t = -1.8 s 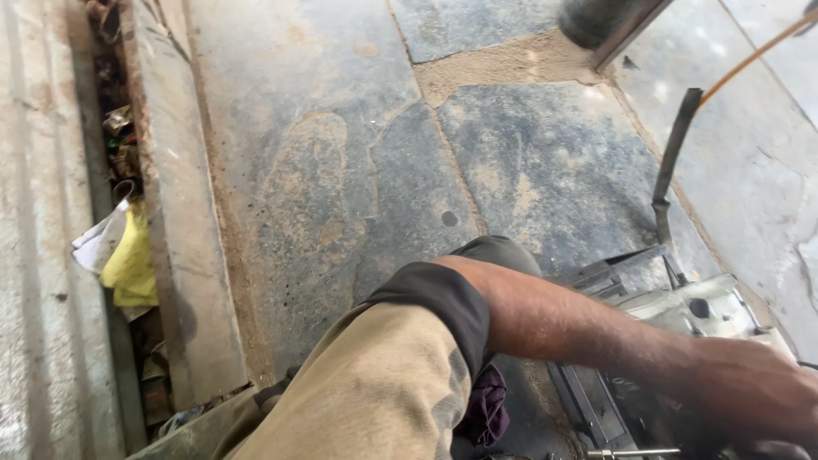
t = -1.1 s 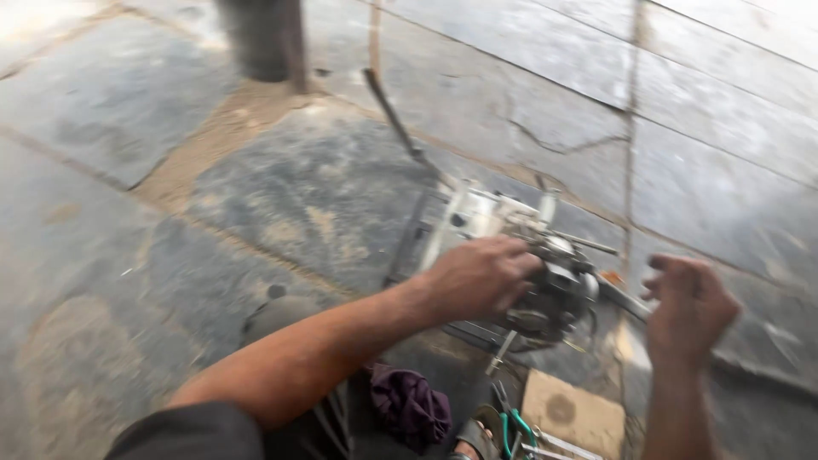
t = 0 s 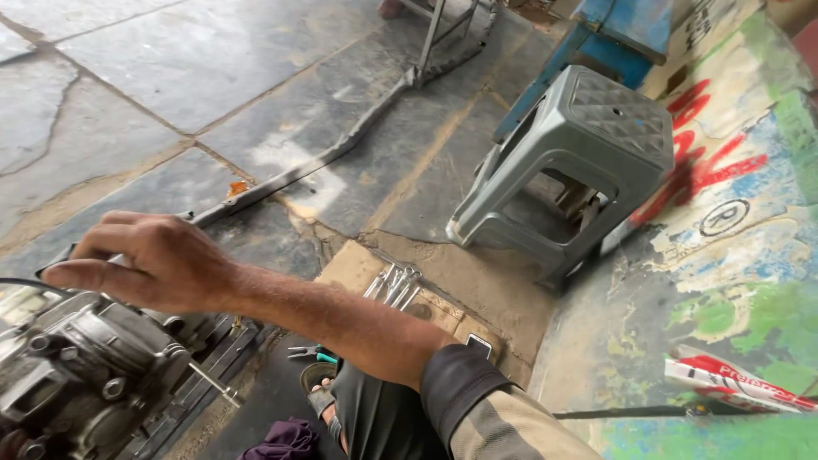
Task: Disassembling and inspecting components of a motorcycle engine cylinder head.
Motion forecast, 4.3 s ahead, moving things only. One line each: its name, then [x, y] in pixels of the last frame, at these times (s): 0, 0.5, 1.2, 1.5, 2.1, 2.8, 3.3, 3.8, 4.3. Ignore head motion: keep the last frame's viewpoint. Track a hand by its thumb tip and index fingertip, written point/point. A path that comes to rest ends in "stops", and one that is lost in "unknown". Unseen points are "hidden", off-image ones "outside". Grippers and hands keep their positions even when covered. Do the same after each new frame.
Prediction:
left hand: [114, 348]/[87, 340] [8, 422]/outside outside outside outside outside outside outside outside
right hand: [79, 281]/[80, 277] [65, 249]/[93, 252] [34, 338]/outside [25, 339]/[43, 317] [35, 313]/[65, 296] [12, 315]/[78, 296] [5, 308]/[63, 296] [17, 320]/[66, 303] [1, 324]/[51, 302]

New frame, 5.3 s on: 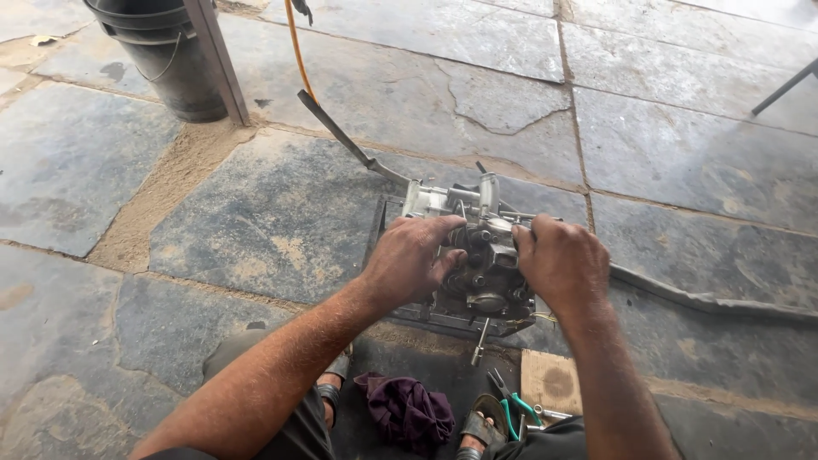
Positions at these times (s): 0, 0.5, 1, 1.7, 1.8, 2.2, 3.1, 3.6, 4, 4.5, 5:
left hand: [460, 259]/[460, 221] [462, 260]/[460, 220] [463, 261]/[462, 222] [462, 260]/[462, 225] [461, 257]/[463, 225] [468, 249]/[469, 227] [481, 260]/[483, 232] [490, 262]/[488, 240] [487, 257]/[494, 235] stops
right hand: [515, 231]/[533, 242] [518, 242]/[534, 243] [518, 239]/[533, 242] [518, 233]/[534, 244] [520, 225]/[536, 242] [526, 246]/[530, 238] [517, 260]/[520, 249] [520, 256]/[536, 250] [529, 286]/[542, 275] [516, 321]/[521, 298] [503, 304]/[534, 307]

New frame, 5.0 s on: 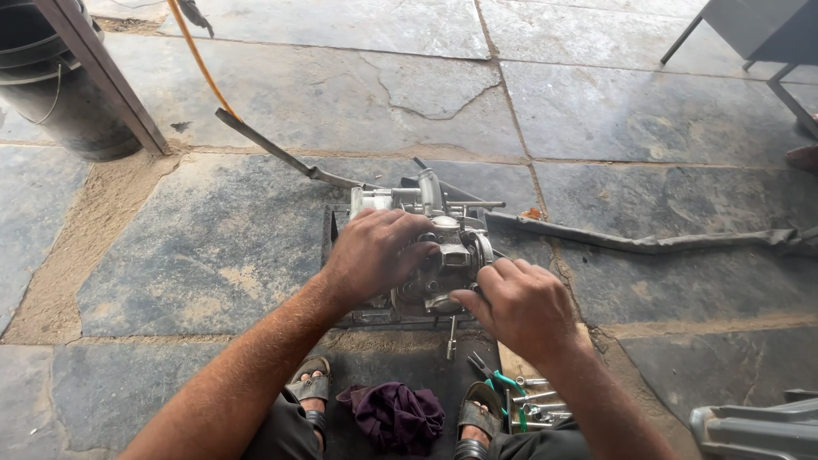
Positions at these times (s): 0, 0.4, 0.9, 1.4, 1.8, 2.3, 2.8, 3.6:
right hand: [458, 296]/[487, 292] [457, 284]/[478, 292] [458, 280]/[481, 287] [452, 281]/[478, 284] [456, 289]/[478, 290] [456, 287]/[481, 290] [459, 284]/[481, 292] [453, 290]/[480, 290]

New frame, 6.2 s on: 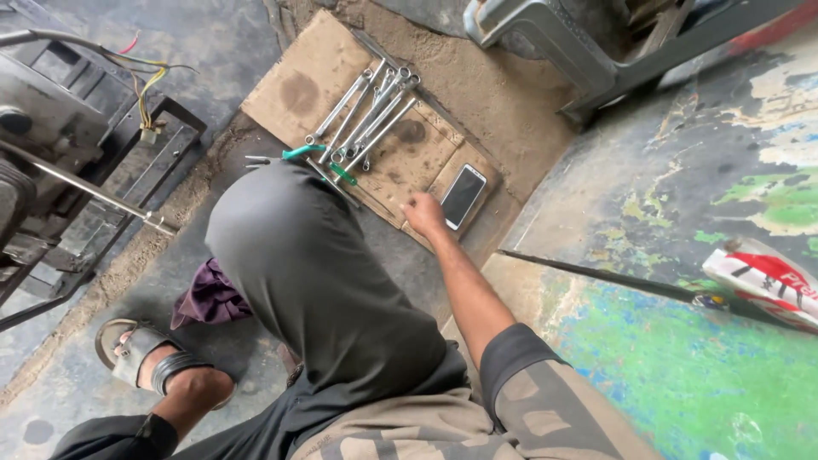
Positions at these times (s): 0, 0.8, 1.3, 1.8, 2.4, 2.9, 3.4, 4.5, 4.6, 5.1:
long silver combination wrench: hidden [348, 110] [355, 85] hidden outside outside outside outside outside outside
right hand: [400, 205]/[408, 204] [339, 116]/[335, 115] [351, 102]/[349, 92] unknown

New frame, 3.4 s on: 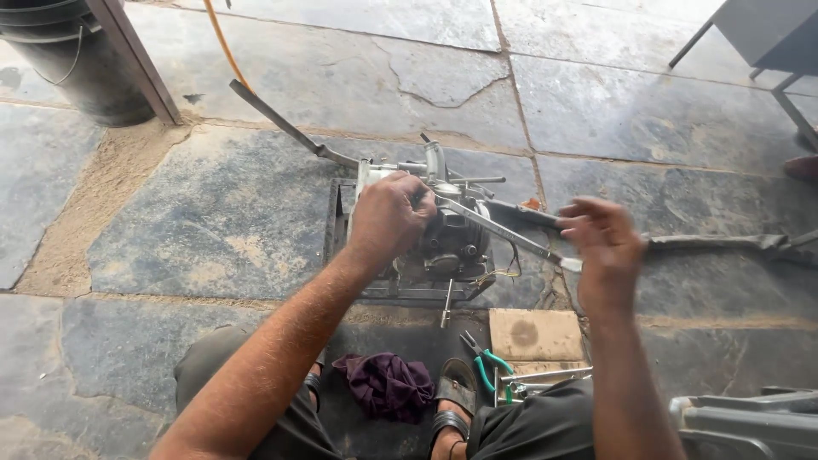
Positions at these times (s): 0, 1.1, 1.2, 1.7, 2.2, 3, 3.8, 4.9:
long silver combination wrench: [504, 233] [522, 163] [520, 169] [535, 220] [522, 217] [529, 227] [521, 261] [528, 168]
left hand: [428, 195]/[424, 198] [436, 205]/[432, 207] [435, 202]/[433, 208] [436, 203]/[435, 197] [437, 206]/[435, 200] [445, 207]/[438, 205] [447, 209]/[443, 205] [450, 208]/[446, 206]
right hand: [606, 212]/[598, 199] [477, 194]/[508, 194] [466, 184]/[496, 189] [477, 202]/[509, 227] [458, 212]/[495, 230] [463, 222]/[501, 239] [466, 229]/[489, 254] [467, 198]/[507, 194]

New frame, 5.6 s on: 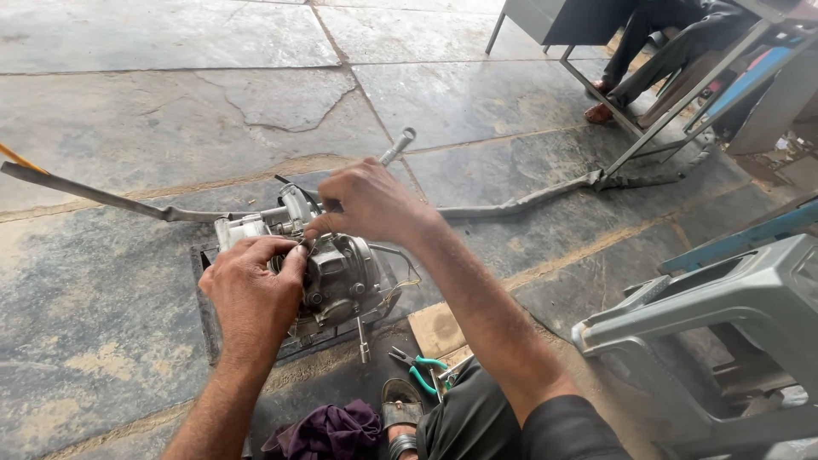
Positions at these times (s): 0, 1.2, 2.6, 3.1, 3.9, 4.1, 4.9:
long silver combination wrench: [359, 187] [392, 229] [369, 227] [363, 188] [344, 193] [372, 245] [395, 267]
right hand: [310, 239]/[346, 216] [320, 244]/[361, 246] [309, 262]/[351, 247] [306, 234]/[338, 215] [283, 233]/[328, 216] [297, 238]/[334, 250] [326, 246]/[354, 265]

